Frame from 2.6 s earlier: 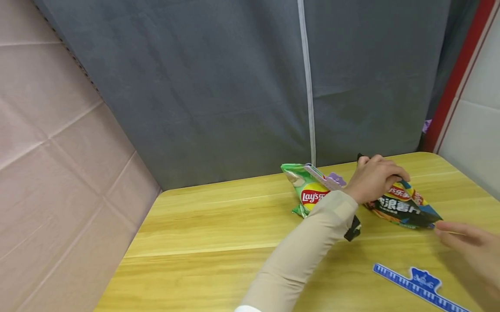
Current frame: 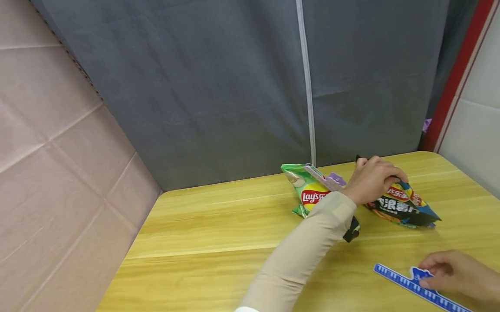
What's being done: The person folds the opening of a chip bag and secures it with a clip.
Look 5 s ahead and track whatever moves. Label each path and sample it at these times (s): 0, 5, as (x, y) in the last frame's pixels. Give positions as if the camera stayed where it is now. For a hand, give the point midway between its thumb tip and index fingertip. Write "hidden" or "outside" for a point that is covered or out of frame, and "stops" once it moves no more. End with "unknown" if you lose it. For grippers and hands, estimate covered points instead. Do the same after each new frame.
blue piano-pattern bag clip: (423, 288) (437, 232)
right hand: (422, 280) (450, 228)

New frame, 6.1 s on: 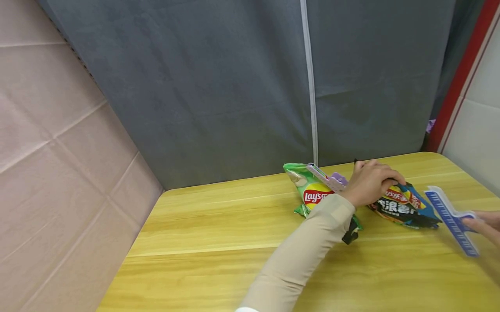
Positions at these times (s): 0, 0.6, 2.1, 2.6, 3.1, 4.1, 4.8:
blue piano-pattern bag clip: (455, 222) (445, 221) (436, 212) (431, 209) stops
left hand: (406, 185) (406, 184) (409, 181) (409, 180) (409, 180) (412, 176) (399, 172)
right hand: (466, 218) (461, 217) (448, 208) (444, 205) stops

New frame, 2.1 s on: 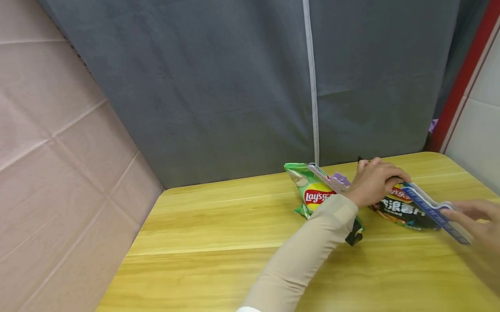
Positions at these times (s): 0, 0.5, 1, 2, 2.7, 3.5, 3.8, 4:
left hand: (411, 181) (412, 181) (412, 180) (415, 177) (402, 172) (400, 174) stops

